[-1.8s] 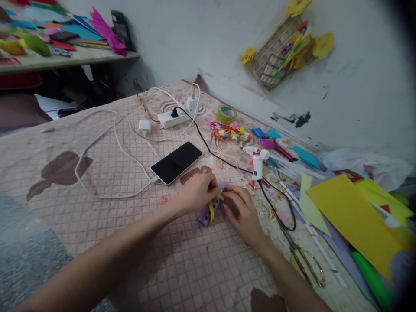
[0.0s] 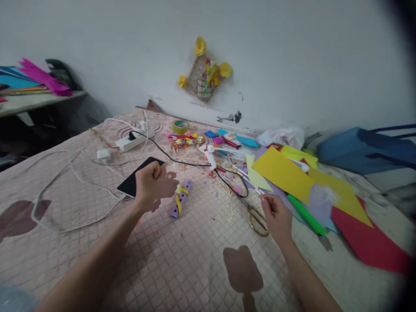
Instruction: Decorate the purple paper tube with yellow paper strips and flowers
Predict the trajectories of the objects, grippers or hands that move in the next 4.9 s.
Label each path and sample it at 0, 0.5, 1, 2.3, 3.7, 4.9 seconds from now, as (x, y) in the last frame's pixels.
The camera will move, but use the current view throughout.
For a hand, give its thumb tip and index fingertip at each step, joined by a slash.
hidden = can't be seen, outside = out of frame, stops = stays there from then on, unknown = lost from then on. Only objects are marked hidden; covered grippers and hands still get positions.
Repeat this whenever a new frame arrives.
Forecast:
bright yellow paper sheet: (283, 172) (283, 172) (283, 172) (294, 155) (310, 171) (310, 171)
pale yellow paper sheet: (255, 175) (255, 175) (255, 175) (255, 175) (262, 173) (261, 158)
left hand: (165, 168)/(155, 179) (246, 218)/(229, 225) (253, 236)/(248, 240) (249, 242)/(245, 247) (250, 246)/(246, 250) (252, 244)/(246, 249)
right hand: (263, 200)/(261, 200) (268, 200)/(264, 201) (283, 204)/(279, 204) (311, 166)/(306, 165) (283, 182)/(280, 171) (274, 174)/(270, 165)

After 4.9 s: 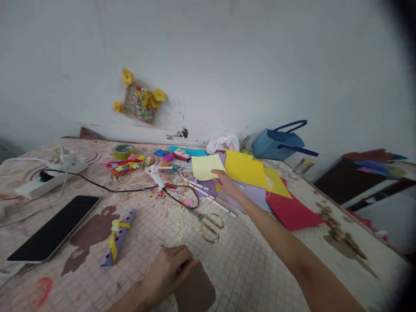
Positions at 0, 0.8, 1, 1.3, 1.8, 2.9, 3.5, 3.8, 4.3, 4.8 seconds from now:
large lavender paper sheet: (254, 196) (254, 196) (254, 196) (244, 195) (241, 180) (247, 190) (258, 187) stops
green utility knife: hidden (225, 179) (220, 187) (222, 183) stops
green paper sheet: hidden hidden hidden hidden (239, 206) (256, 198) (255, 198) (250, 196) stops
left hand: (194, 260)/(190, 268) (194, 259)/(191, 267) (193, 259)/(190, 266) (194, 259)/(191, 267) (194, 258)/(190, 266) (222, 248)/(220, 253) (249, 197)/(254, 193) (249, 195)/(254, 194) (245, 199)/(254, 192) (247, 198)/(254, 194)
right hand: (216, 179)/(211, 172) (226, 186)/(227, 182) (225, 186)/(225, 182) (252, 215)/(249, 208) (257, 180)/(257, 180) (267, 197)/(265, 195) (266, 201)/(263, 198) (258, 202)/(255, 201) (259, 198)/(256, 196) (258, 198)/(255, 197)

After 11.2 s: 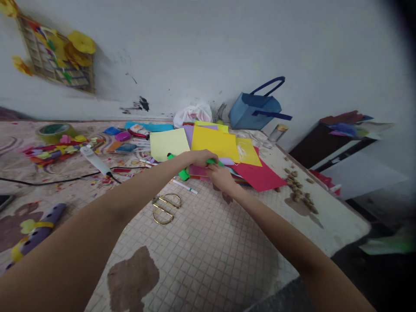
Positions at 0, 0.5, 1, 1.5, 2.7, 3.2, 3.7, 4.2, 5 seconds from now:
left hand: (207, 166)/(217, 164) (207, 165)/(217, 164) (206, 164)/(217, 163) (206, 165)/(217, 163) (206, 164)/(217, 162) (205, 164)/(216, 163) (207, 164)/(216, 162) (207, 159)/(216, 151) (209, 166)/(215, 156)

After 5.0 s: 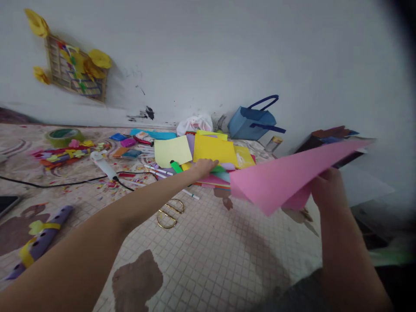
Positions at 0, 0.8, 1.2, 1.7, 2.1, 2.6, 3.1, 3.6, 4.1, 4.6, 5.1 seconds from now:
large lavender paper sheet: (227, 166) (221, 177) stops
green paper sheet: (218, 171) hidden hidden hidden hidden hidden (209, 191) stops
pink paper sheet: hidden (191, 196) (188, 202) (186, 205) (189, 197) (183, 198) (110, 255) (101, 288) (136, 241) (145, 243) (144, 245)
gold-handled scissors: (168, 212) (168, 212) (168, 212) (168, 212) (168, 212) (168, 212) (168, 212) (176, 212) (206, 219) stops
left hand: (212, 174)/(218, 164) outside unknown

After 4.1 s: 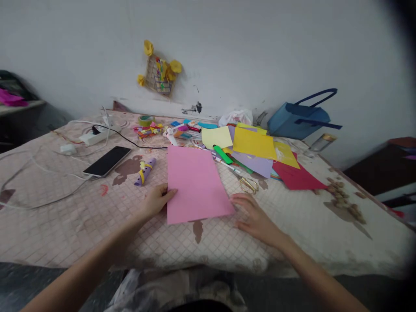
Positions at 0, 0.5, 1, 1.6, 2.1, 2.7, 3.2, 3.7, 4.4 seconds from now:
left hand: (178, 191)/(175, 197) (182, 188)/(178, 193) (184, 224)/(190, 210) (182, 201)/(179, 205) (181, 200)/(175, 205) (180, 200)/(175, 205) (178, 201)/(173, 206) (178, 202)/(173, 208) (176, 209)/(176, 209)
right hand: (235, 221)/(231, 202) (229, 214)/(221, 211) (231, 214)/(223, 205) (225, 204)/(227, 209) (224, 202)/(228, 206) (226, 202)/(230, 205) (226, 202)/(230, 205) (227, 202)/(231, 206) (230, 211)/(229, 211)

